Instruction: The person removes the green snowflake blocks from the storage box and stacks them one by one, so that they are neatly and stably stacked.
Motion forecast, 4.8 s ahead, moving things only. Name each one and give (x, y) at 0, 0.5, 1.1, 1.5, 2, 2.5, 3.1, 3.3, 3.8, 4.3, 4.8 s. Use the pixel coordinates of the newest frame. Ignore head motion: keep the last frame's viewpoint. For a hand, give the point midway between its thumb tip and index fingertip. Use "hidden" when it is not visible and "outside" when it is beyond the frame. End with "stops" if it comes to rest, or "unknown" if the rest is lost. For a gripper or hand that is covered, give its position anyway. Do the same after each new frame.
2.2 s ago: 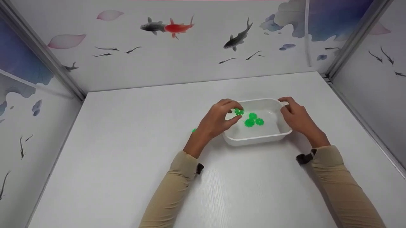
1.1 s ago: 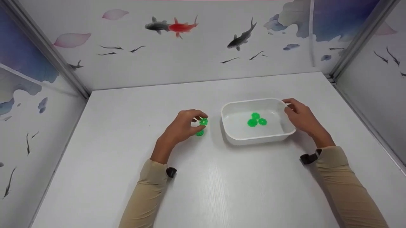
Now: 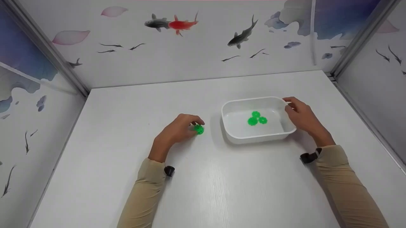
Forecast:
left hand: (203, 129) (204, 130) (205, 130) (204, 130) (206, 127) (209, 114) (229, 115) (237, 117) (252, 120) (256, 121) (259, 120)

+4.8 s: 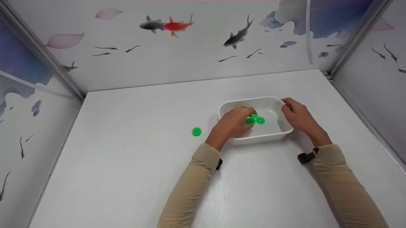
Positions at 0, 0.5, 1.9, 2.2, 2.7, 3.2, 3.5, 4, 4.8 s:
green snowflake block: (250, 120) (250, 120) (253, 111) (252, 110) (234, 113) (215, 117) (206, 118) (198, 122) (196, 130)
left hand: (256, 121) (251, 123) (258, 113) (257, 113) (239, 115) (220, 119) (211, 119) (203, 124) (201, 132)

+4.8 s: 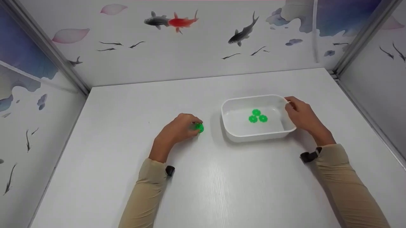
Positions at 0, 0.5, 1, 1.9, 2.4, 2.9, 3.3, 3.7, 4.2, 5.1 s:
left hand: (204, 129) (204, 129) (203, 129) (204, 129) (207, 126) (218, 120) (233, 115) (244, 114) (257, 115) (263, 119)

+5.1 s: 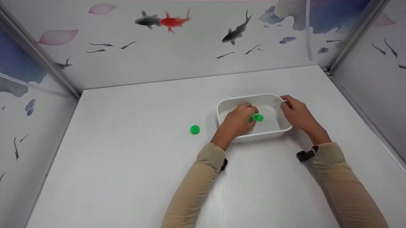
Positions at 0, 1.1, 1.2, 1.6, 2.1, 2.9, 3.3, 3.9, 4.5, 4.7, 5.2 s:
green snowflake block: (251, 118) (249, 118) (249, 118) (249, 119) (250, 119) (241, 117) (228, 117) (209, 118) (197, 119) (195, 122) (195, 126)
left hand: (258, 118) (254, 121) (253, 120) (252, 122) (253, 120) (246, 118) (235, 118) (217, 120) (205, 122) (204, 123) (201, 127)

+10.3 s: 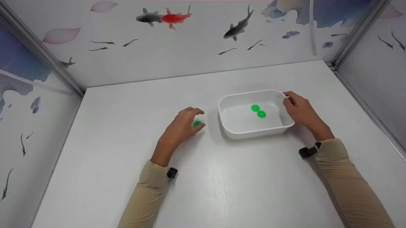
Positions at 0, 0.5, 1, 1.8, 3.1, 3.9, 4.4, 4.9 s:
left hand: (207, 121) (226, 112) (246, 111) (261, 113) (264, 118) stops

